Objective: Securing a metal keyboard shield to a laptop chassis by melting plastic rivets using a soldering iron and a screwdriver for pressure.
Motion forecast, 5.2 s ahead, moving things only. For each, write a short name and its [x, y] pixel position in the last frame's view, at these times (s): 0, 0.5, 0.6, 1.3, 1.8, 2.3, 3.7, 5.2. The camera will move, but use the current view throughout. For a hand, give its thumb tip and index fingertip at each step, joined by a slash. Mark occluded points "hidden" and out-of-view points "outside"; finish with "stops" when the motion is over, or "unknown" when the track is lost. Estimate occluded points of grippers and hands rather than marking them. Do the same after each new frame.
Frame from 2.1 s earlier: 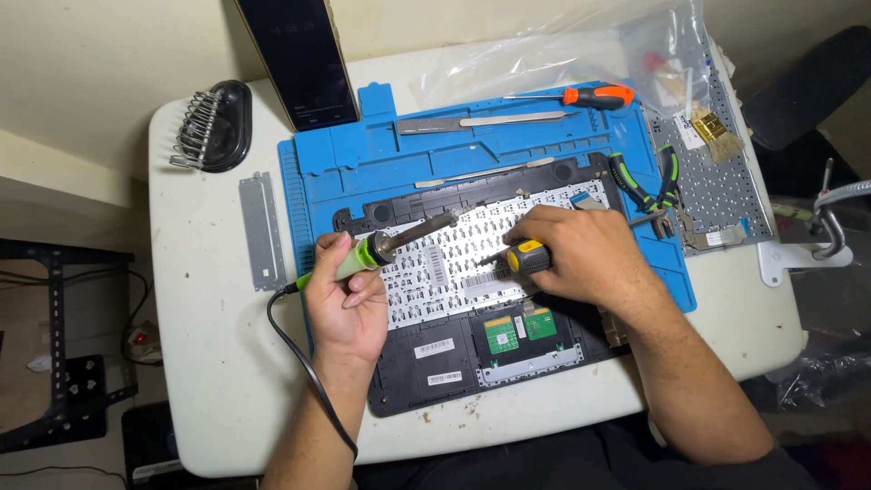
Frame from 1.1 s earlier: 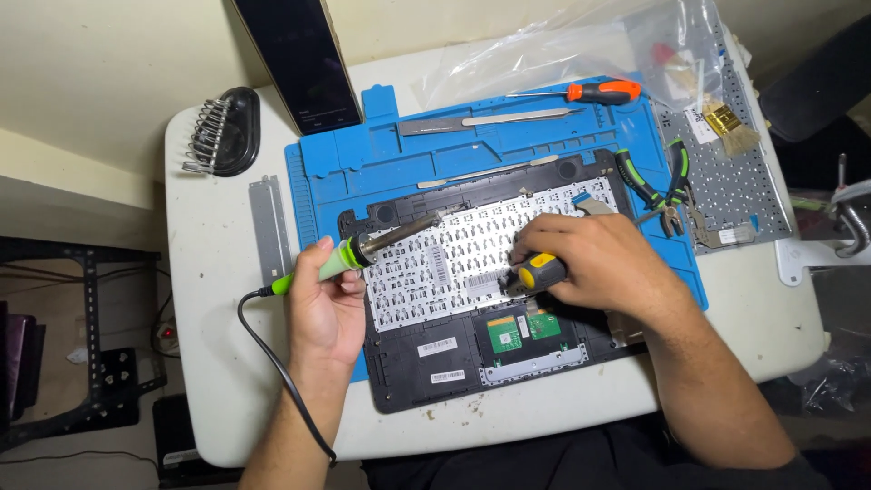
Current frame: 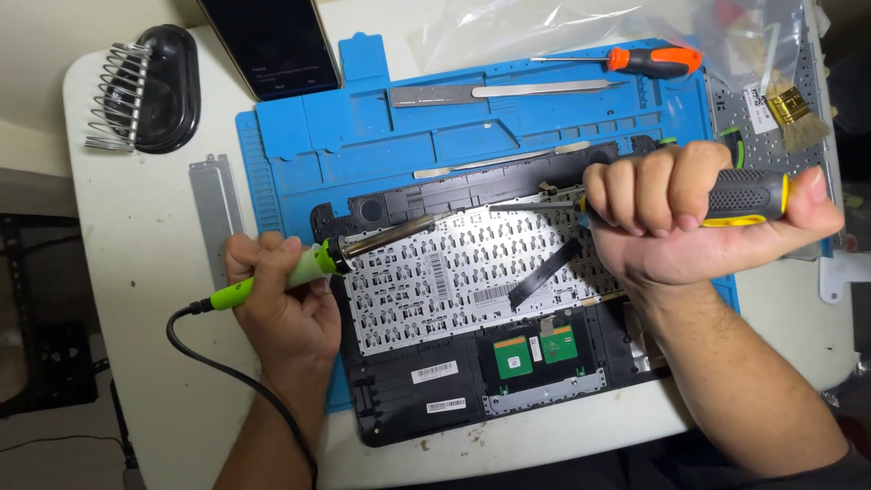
green-handled soldering iron: [327, 257] [329, 256] [330, 256] [381, 249] stops
black and yellow screwdriver: [651, 199] [641, 202] [642, 202] [646, 206] [648, 210] [642, 213] stops
left hand: [296, 242]/[263, 285] [296, 242]/[267, 282] [296, 242]/[267, 282] [342, 240]/[318, 267] [347, 242]/[331, 266] [347, 240]/[329, 264] [346, 241]/[326, 268] [346, 241]/[328, 270]
right hand: [819, 187]/[687, 218] [794, 198]/[672, 218] [796, 198]/[672, 221] [800, 204]/[674, 231] [794, 213]/[669, 233] [779, 222]/[669, 233] [773, 224]/[671, 232] [767, 238]/[670, 232]

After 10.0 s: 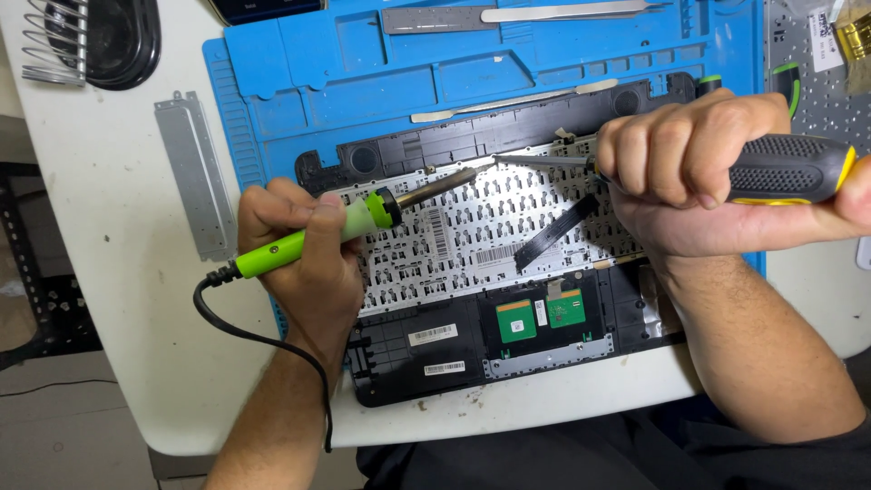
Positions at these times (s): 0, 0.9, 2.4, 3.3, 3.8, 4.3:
green-handled soldering iron: [377, 211] [340, 223] [341, 219] [381, 212] stops
black and yellow screwdriver: [683, 166] [697, 170] [708, 199] [696, 199] [704, 197] [706, 194]
left hand: [329, 198]/[308, 226] [301, 213]/[272, 252] [301, 210]/[272, 247] [333, 203]/[315, 239] stops
right hand: outside/[712, 188] outside/[715, 207] outside/[714, 236] outside/[693, 237] outside/[697, 239] outside/[702, 233]

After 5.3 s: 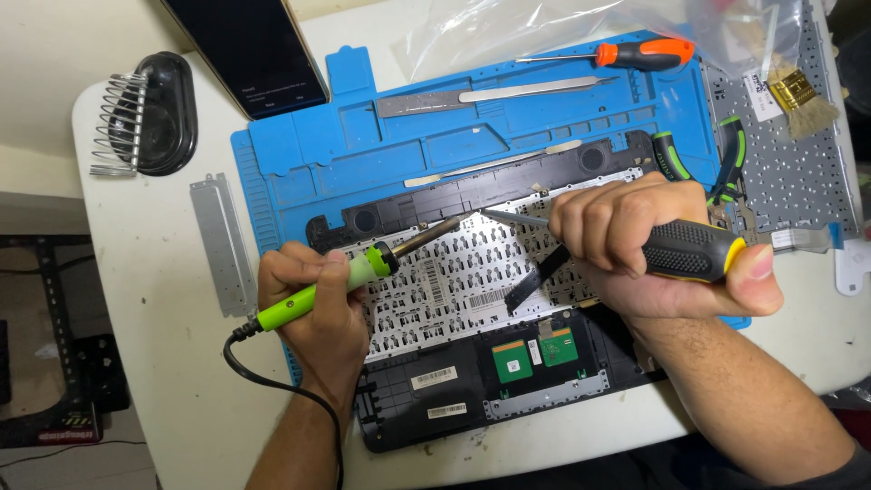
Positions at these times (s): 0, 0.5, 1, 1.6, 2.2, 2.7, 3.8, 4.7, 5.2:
green-handled soldering iron: [376, 261] [380, 259] [380, 258] [380, 259] [374, 264] [379, 259] [379, 260] [341, 286] [319, 293]
left hand: [336, 257]/[316, 286] [340, 254]/[322, 284] [339, 253]/[322, 283] [339, 252]/[322, 281] [335, 257]/[314, 287] [338, 251]/[321, 282] [340, 253]/[323, 285] [311, 271]/[285, 298] [302, 276]/[276, 304]
right hand: [775, 278]/[640, 269] [771, 273]/[641, 266] [770, 265]/[643, 264] [773, 264]/[641, 265] [757, 250]/[647, 255] [763, 252]/[648, 257] [761, 252]/[647, 256] [776, 244]/[649, 259] [791, 240]/[650, 259]

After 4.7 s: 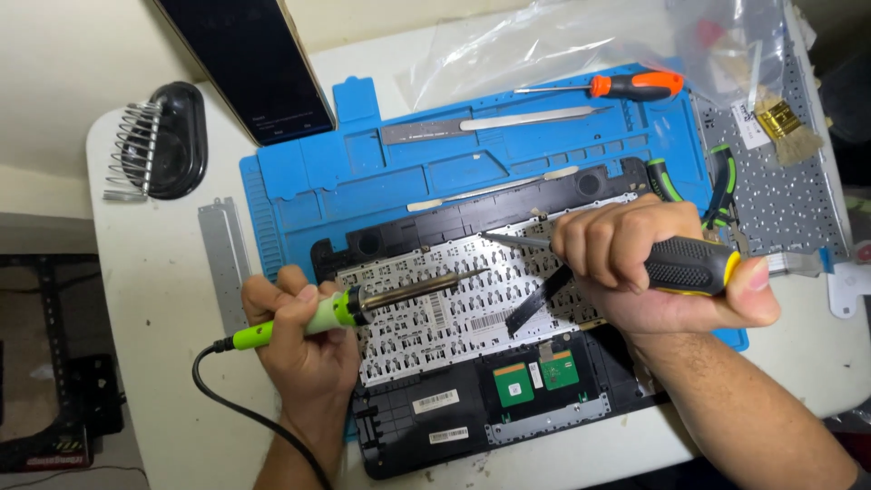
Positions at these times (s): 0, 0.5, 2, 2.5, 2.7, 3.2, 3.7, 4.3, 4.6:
green-handled soldering iron: [344, 309] [323, 315] [323, 305] [320, 304] [326, 305] [331, 307] [335, 308] [371, 303] [371, 303]
black and yellow screwdriver: [621, 257] [627, 252] [622, 256] [684, 272] [669, 284] [608, 260] [603, 268] [595, 281] [593, 286]
left hand: [315, 294]/[289, 321] [306, 299]/[280, 327] [302, 292]/[280, 328] [298, 293]/[272, 333] [296, 294]/[273, 333] [297, 297]/[273, 330] [297, 300]/[272, 332] [330, 295]/[312, 325] [330, 296]/[313, 326]
right hand: [760, 274]/[643, 284] [773, 270]/[645, 284] [765, 273]/[646, 284] outside/[715, 297] [868, 316]/[699, 315] [741, 263]/[639, 275] [735, 281]/[638, 285] [712, 307]/[629, 302] [703, 316]/[626, 311]

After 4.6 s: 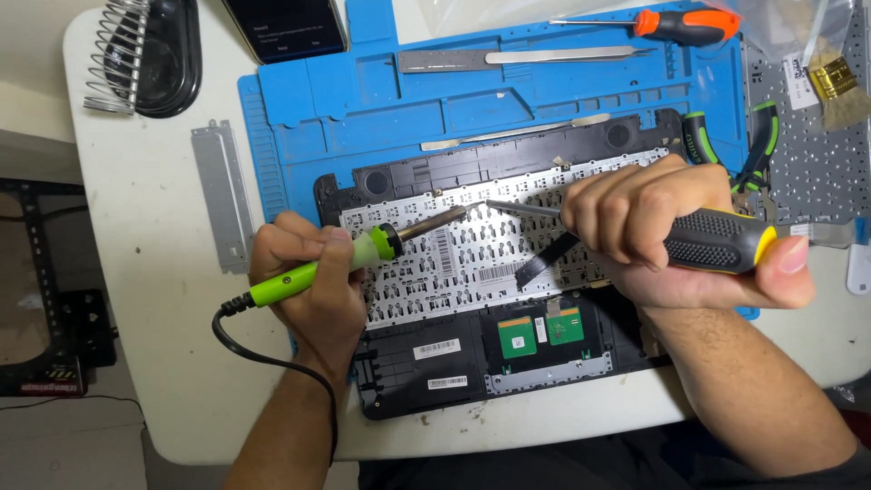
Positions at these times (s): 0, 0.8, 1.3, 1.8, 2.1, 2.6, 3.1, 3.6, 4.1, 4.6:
left hand: [336, 234]/[317, 263] [338, 240]/[320, 277] [341, 237]/[327, 272] [334, 234]/[316, 268] [337, 234]/[323, 269] [335, 230]/[313, 261] [334, 228]/[304, 256] [334, 230]/[301, 260] [337, 230]/[308, 256] [348, 235]/[319, 242]
right hand: [791, 254]/[664, 262] [791, 246]/[667, 258] [802, 258]/[663, 263] [794, 245]/[667, 257] [791, 245]/[665, 257] [788, 248]/[664, 259] [791, 244]/[667, 256] [797, 239]/[670, 254] [797, 244]/[669, 257] [814, 251]/[668, 258]

